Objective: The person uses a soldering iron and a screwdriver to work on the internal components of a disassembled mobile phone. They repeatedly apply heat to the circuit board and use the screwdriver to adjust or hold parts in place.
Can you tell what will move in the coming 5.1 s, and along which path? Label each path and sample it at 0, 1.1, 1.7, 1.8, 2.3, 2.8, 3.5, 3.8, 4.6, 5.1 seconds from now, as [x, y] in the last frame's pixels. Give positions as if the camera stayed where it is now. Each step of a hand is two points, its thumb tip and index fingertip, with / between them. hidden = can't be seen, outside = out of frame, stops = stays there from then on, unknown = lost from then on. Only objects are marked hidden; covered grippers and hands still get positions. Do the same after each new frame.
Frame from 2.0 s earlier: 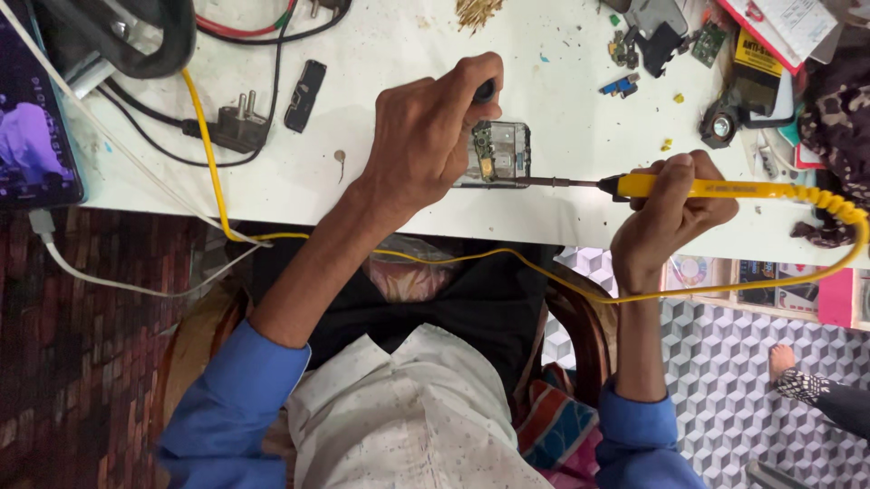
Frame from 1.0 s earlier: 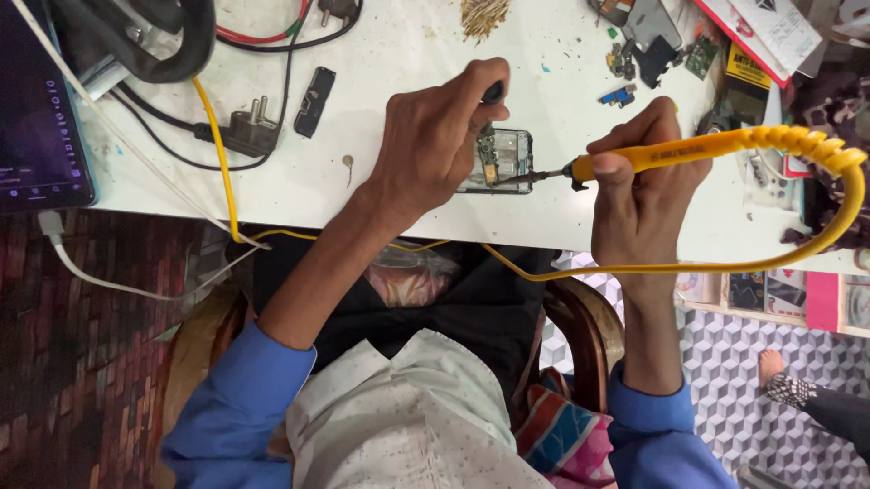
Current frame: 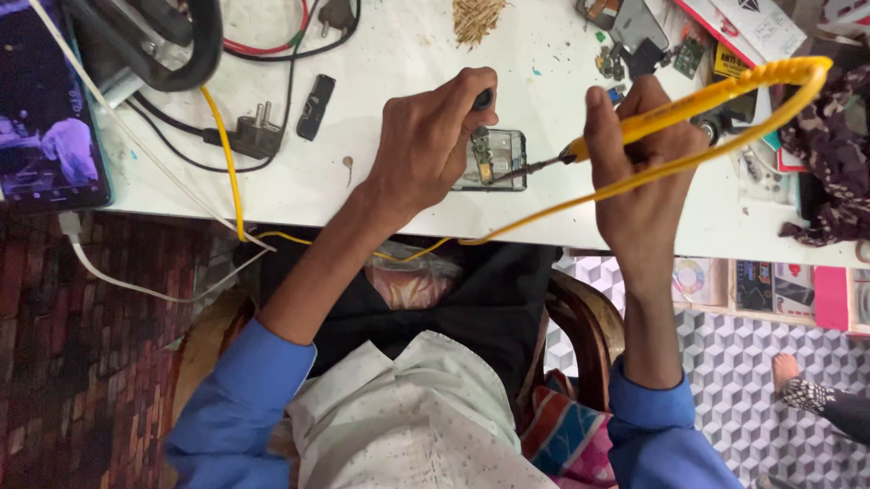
yellow soldering iron: [618, 133] [568, 99] [560, 97] [568, 96] [616, 107] [631, 104] [636, 103] [636, 159] [623, 191] [628, 192]
black and green screwdriver: [481, 106] [465, 110] [461, 109] [460, 113] [414, 72] [376, 72] [376, 72] [376, 72] [376, 72] [400, 74]
left hand: [477, 106]/[487, 90] [450, 118]/[474, 88] [452, 115]/[472, 90] [452, 118]/[467, 99] [420, 118]/[442, 92] [246, 176]/[49, 172] [329, 194]/[342, 170] [321, 148]/[355, 116] [377, 128]/[353, 86] [367, 78]/[354, 69]
right hand: [593, 87]/[613, 147] [567, 95]/[569, 103] [565, 94]/[572, 105] [577, 92]/[582, 98] [621, 100]/[620, 107] [646, 91]/[637, 116] [628, 105]/[642, 99] [658, 166]/[648, 150] [653, 171]/[628, 189] [660, 175]/[631, 190]

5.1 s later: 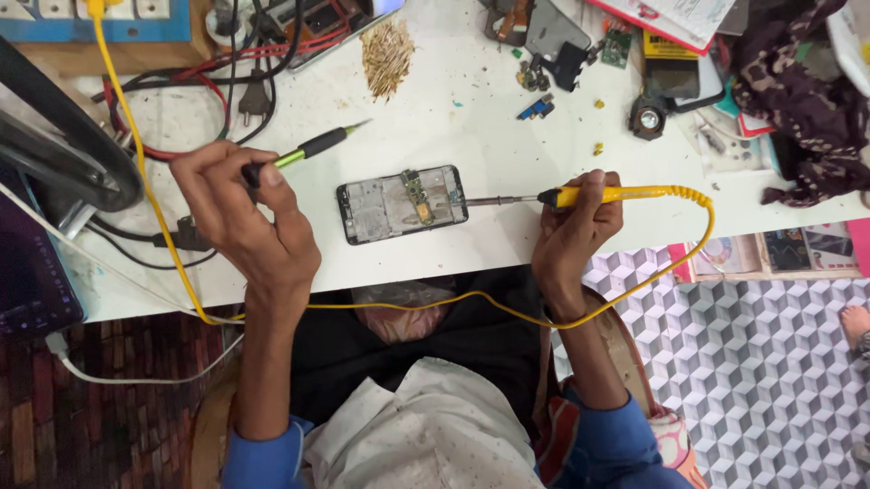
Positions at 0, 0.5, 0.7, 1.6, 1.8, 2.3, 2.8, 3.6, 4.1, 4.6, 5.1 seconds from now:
yellow soldering iron: [576, 196] [576, 198] [575, 205] [565, 217] [566, 219] [573, 206] [548, 195] [530, 188] [469, 121] [477, 119] [480, 108]
black and green screwdriver: [304, 151] [385, 150] [403, 165] [411, 164] [413, 165] [406, 169] [406, 170] [408, 171] [410, 166] stops
left hand: [270, 165]/[262, 157] [376, 148]/[387, 143] [399, 157]/[407, 152] [418, 152]/[423, 150] [423, 156]/[425, 152] [411, 158]/[423, 147] [418, 154]/[424, 117] [419, 158]/[422, 118] [423, 161]/[422, 117] [426, 149]/[417, 114] [429, 157]/[418, 123]
right hand: [602, 173]/[580, 193] [601, 178]/[578, 194] [601, 184]/[580, 200] [591, 199]/[574, 207] [593, 196]/[576, 206] [596, 195]/[578, 198] [563, 181]/[554, 179] [510, 170]/[513, 170] [443, 133]/[467, 133] [444, 126]/[469, 123] [445, 120]/[473, 122]

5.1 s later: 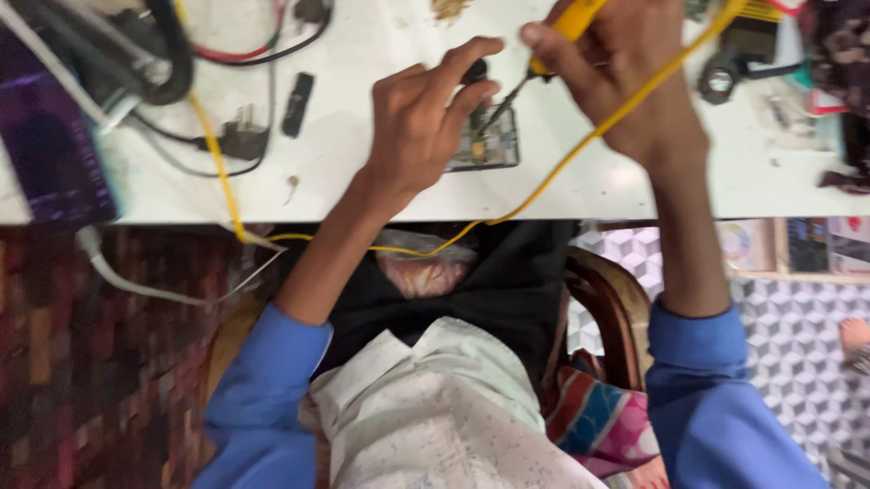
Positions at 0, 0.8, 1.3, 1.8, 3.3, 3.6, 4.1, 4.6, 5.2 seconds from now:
yellow soldering iron: [565, 30] [696, 39] [593, 49] [569, 52] [555, 50] [573, 45] [591, 58] [609, 81] [677, 107]
black and green screwdriver: [476, 90] [480, 96] [456, 122] [420, 149] [413, 170] [416, 185] [416, 182] [413, 129] [432, 105]
left hand: [496, 85]/[495, 40] [501, 99]/[497, 57] [454, 112]/[472, 83] [398, 156]/[412, 124] [383, 186]/[392, 171] [391, 212]/[405, 197] [407, 225]/[419, 221] [402, 121]/[423, 110] [425, 88]/[432, 89]
right hand: [525, 39]/[553, 47] [691, 5]/[685, 23] [596, 39]/[617, 44] [580, 39]/[596, 55] [567, 34]/[582, 50] [589, 27]/[597, 53] [589, 65]/[607, 67] [612, 93]/[625, 79] [740, 88]/[701, 102]

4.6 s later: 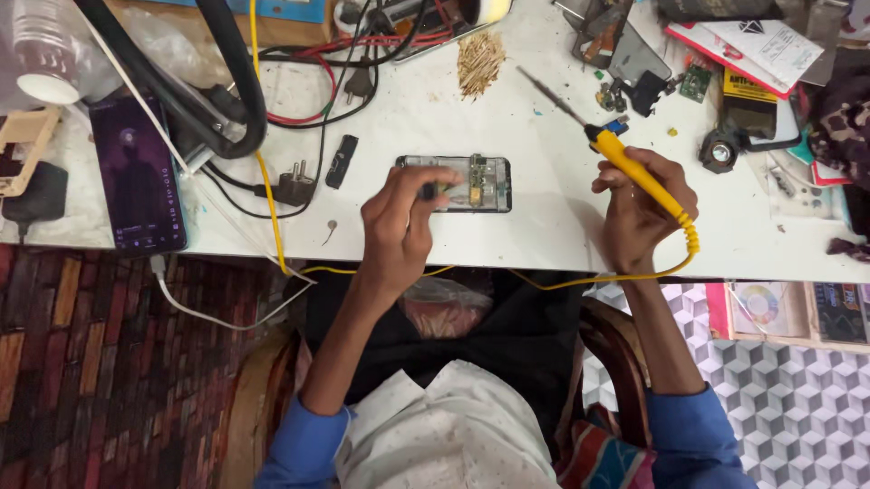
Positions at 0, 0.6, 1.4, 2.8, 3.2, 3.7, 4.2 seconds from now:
yellow soldering iron: [616, 152] [680, 176] [653, 177] [610, 166] [605, 171] [603, 170] [599, 175]
black and green screwdriver: [438, 189] [457, 169] [457, 178] [464, 188] stops
left hand: [429, 182]/[448, 173] [450, 156]/[456, 156] [455, 167]/[460, 165] [458, 184]/[469, 166] [451, 183]/[464, 163] [462, 182]/[466, 164] [444, 185]/[469, 161]
right hand: [619, 163]/[630, 151] [737, 163]/[703, 173] [709, 162]/[683, 167] [654, 156]/[635, 154] [646, 165]/[631, 159] [642, 165]/[625, 160] [630, 163]/[625, 163]

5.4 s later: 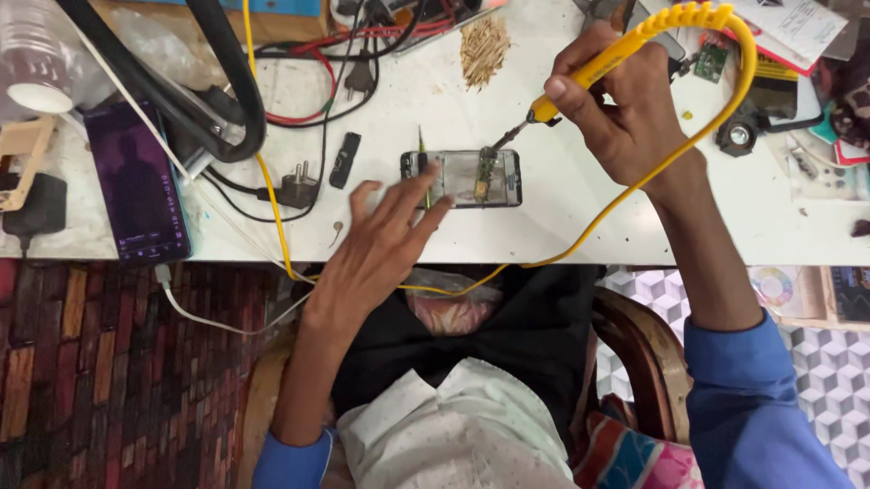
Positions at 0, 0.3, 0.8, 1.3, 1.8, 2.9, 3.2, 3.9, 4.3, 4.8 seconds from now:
yellow soldering iron: [567, 91] [569, 101] [568, 96] [576, 100] [573, 104] [669, 103] [611, 85] [576, 96] [639, 94] [618, 163]
black and green screwdriver: [423, 168] [431, 183] [431, 183] [431, 183] [431, 183] [431, 183] [421, 181] [373, 192] [408, 185] [448, 150]
left hand: [413, 228]/[446, 192] [343, 213]/[309, 186] [266, 195]/[150, 180] [275, 203]/[103, 213] [313, 235]/[295, 241] [458, 228]/[407, 213] [417, 220]/[401, 226] [361, 206]/[351, 199] [390, 181]/[401, 180] [434, 143]/[437, 141]
right hand: [549, 79]/[568, 87] [559, 88]/[577, 93] [553, 79]/[574, 90] [568, 79]/[588, 97] [562, 89]/[584, 103] [705, 102]/[708, 100] [632, 75]/[632, 88] [586, 90]/[593, 98] [655, 95]/[647, 94] [614, 175]/[631, 159]

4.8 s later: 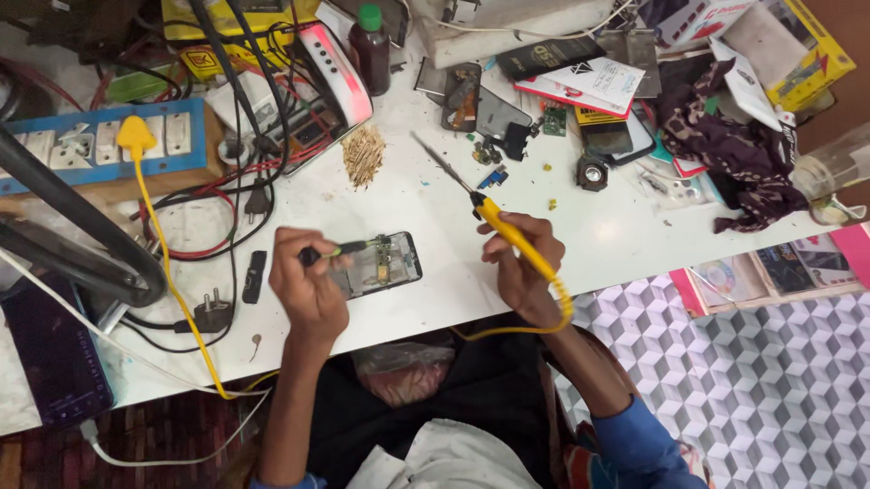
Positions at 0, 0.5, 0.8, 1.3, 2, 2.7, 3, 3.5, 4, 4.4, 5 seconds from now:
yellow soldering iron: [498, 221] [529, 213] [536, 231] [507, 262] [499, 235] [487, 256] [486, 255] [454, 251] [444, 229] [418, 228] [490, 179]
black and green screwdriver: [337, 251] [351, 250] [335, 244] [342, 242] [350, 242] [350, 241] [359, 241] [356, 236] [349, 237] [344, 232] [342, 232]
left hand: [319, 251]/[328, 245] [346, 245]/[350, 236] [329, 240]/[333, 234] [338, 238]/[336, 231] [348, 239]/[344, 220] [341, 250]/[346, 219] [351, 247]/[352, 219] [347, 241]/[351, 220] [345, 235]/[346, 218] [335, 230]/[340, 208] [338, 223]/[340, 214]
right hand: [498, 232]/[506, 217] [534, 223]/[540, 209] [572, 221]/[553, 222] [525, 242]/[517, 255] [517, 212]/[506, 226] [501, 244]/[497, 244] [501, 241]/[501, 243] [446, 226]/[460, 246] [442, 218]/[443, 222] [396, 218]/[416, 231] [506, 163]/[497, 169]

